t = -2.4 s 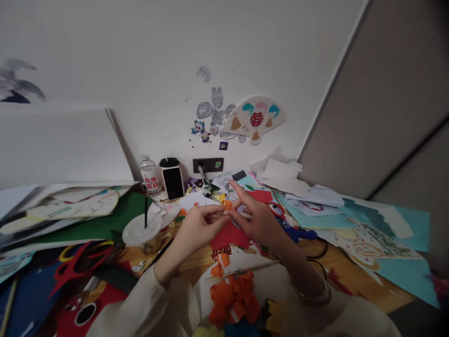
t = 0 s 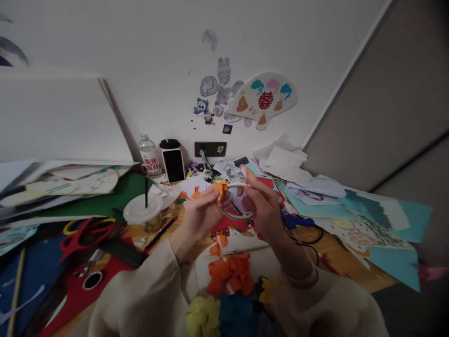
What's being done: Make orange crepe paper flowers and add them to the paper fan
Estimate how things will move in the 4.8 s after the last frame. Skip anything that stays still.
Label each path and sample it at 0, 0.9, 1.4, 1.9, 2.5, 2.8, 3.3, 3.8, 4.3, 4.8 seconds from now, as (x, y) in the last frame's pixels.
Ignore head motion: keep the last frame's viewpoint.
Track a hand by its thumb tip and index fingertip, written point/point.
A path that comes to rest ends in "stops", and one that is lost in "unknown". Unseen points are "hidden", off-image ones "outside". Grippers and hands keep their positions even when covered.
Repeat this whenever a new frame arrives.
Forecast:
thin white tape roll: (237, 200) (240, 201) (227, 200) (234, 224) stops
orange crepe paper petal: (219, 189) (219, 194) (216, 185) (233, 197) (235, 196) (235, 191) (234, 194) (238, 185) (233, 189) (234, 200)
left hand: (222, 191)/(221, 196) (220, 200)/(220, 202) (221, 189)/(222, 188) (236, 205)/(230, 208) (241, 206)/(229, 211) (234, 199)/(232, 203) (231, 196)/(231, 198) (230, 191)/(229, 192) (230, 197)/(233, 199) (233, 204)/(236, 209)
right hand: (246, 186)/(237, 170) (240, 192)/(229, 172) (227, 202)/(221, 188) (239, 184)/(232, 196) (239, 194)/(239, 179) (238, 194)/(239, 175) (239, 193)/(239, 191) (237, 192)/(234, 190) (235, 194)/(234, 192) (237, 199)/(235, 202)

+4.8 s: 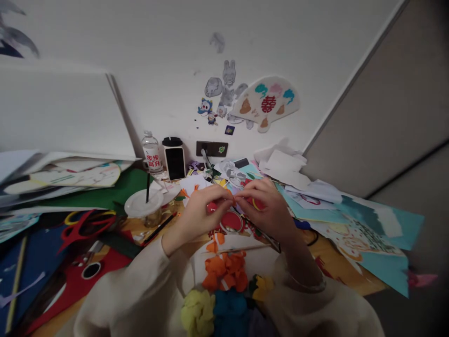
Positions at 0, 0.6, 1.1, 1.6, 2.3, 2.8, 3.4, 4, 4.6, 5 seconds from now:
orange crepe paper petal: (234, 198) hidden hidden hidden (227, 193) (228, 191) (228, 191) (229, 192) (234, 197) (235, 201)
left hand: (232, 202)/(235, 207) (232, 201)/(234, 207) (232, 205)/(235, 209) (232, 206)/(241, 208) (227, 197)/(230, 209) (226, 193)/(230, 202) (224, 195)/(226, 207) (224, 195)/(222, 210) (229, 197)/(229, 208) (231, 194)/(228, 210)
right hand: (236, 198)/(235, 200) (236, 199)/(234, 200) (237, 202)/(238, 204) (239, 204)/(243, 204) (235, 201)/(232, 201) (237, 200)/(229, 198) (236, 202)/(231, 199) (237, 203)/(233, 205) (244, 187)/(239, 180) (238, 205)/(233, 181)

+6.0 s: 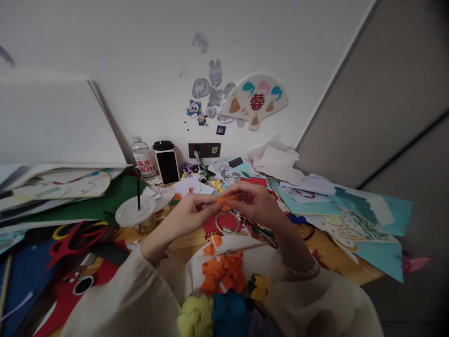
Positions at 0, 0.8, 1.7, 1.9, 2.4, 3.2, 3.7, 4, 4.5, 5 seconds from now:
orange crepe paper petal: (224, 201) (226, 200) (224, 195) (213, 181) (210, 178) (207, 176) (196, 166) (205, 170) (224, 192) (205, 183)
thin wooden stick: (237, 249) (237, 249) (237, 249) (237, 249) (237, 249) (239, 234) (221, 194) (220, 189) (239, 184) (223, 190)
left hand: (223, 207)/(231, 206) (220, 203)/(229, 198) (217, 197)/(217, 198) (210, 186)/(206, 187) (207, 184)/(203, 184) (205, 181)/(201, 183) (197, 176)/(194, 178) (202, 181)/(201, 183) (221, 195)/(222, 191) (202, 180)/(206, 185)
right hand: (227, 201)/(223, 197) (229, 199)/(227, 196) (231, 188)/(228, 181) (228, 190)/(222, 189) (230, 230)/(237, 230) (237, 237)/(234, 236) (223, 205)/(222, 199) (220, 196)/(219, 198) (231, 193)/(234, 197) (229, 195)/(218, 189)

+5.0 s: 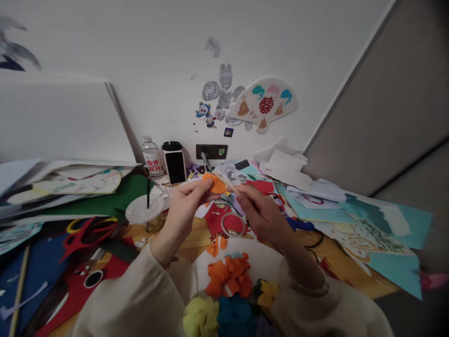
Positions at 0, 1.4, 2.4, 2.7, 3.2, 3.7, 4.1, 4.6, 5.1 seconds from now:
orange crepe paper petal: (215, 184) (201, 178) (202, 180) (203, 179) (203, 180) (201, 184) (198, 190) (204, 177) (208, 176)
thin wooden stick: (237, 192) (226, 192) (227, 192) (227, 193) (227, 195) (225, 199) (223, 201) (230, 191) (233, 187)
left hand: (213, 181)/(217, 186) (200, 176)/(203, 182) (200, 177)/(203, 182) (200, 177)/(204, 181) (200, 178)/(203, 183) (198, 178)/(206, 177) (195, 177)/(207, 174) (195, 178)/(202, 179) (198, 181)/(205, 178)
right hand: (239, 197)/(228, 191) (232, 196)/(220, 187) (233, 194)/(224, 192) (232, 196)/(225, 193) (231, 197)/(220, 191) (230, 199)/(218, 198) (230, 203)/(219, 202) (235, 195)/(225, 188) (239, 193)/(227, 179)

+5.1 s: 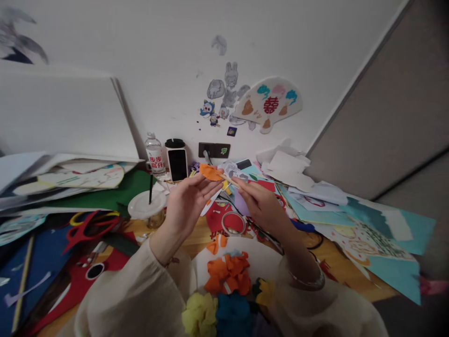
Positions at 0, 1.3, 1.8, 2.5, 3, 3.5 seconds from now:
orange crepe paper petal: (211, 173) (209, 174) (204, 175) (202, 171) (209, 173) (207, 178)
thin wooden stick: (236, 185) (233, 193) (228, 194) (223, 195) (225, 200) (228, 198)
left hand: (202, 178)/(209, 176) (205, 184)/(203, 164) (212, 191)/(206, 162) (217, 183)/(216, 182) (216, 182)/(224, 177) (204, 181)/(215, 178)
right hand: (241, 191)/(230, 178) (238, 201)/(228, 188) (235, 201)/(228, 192) (226, 210)/(219, 200) (228, 212)/(221, 211) (231, 209)/(219, 199)

